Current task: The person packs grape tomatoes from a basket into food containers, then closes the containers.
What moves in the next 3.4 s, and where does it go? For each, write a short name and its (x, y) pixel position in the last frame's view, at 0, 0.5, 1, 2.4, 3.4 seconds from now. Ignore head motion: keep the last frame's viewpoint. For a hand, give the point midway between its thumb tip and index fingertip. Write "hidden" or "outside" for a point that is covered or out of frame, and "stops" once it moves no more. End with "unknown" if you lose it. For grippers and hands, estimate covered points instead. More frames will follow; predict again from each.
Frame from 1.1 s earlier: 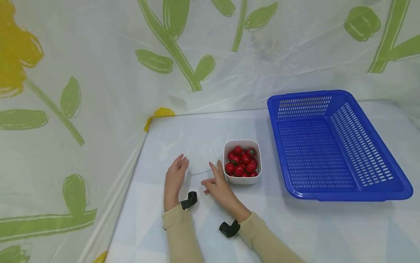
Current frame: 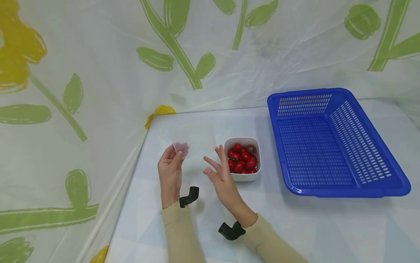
translucent plastic container lid: (195, 145) (221, 144) (232, 148) (241, 153) hidden
left hand: (179, 147) (206, 142) (216, 138) (230, 144) unknown
right hand: (213, 156) (247, 141) (251, 139) (254, 143) unknown

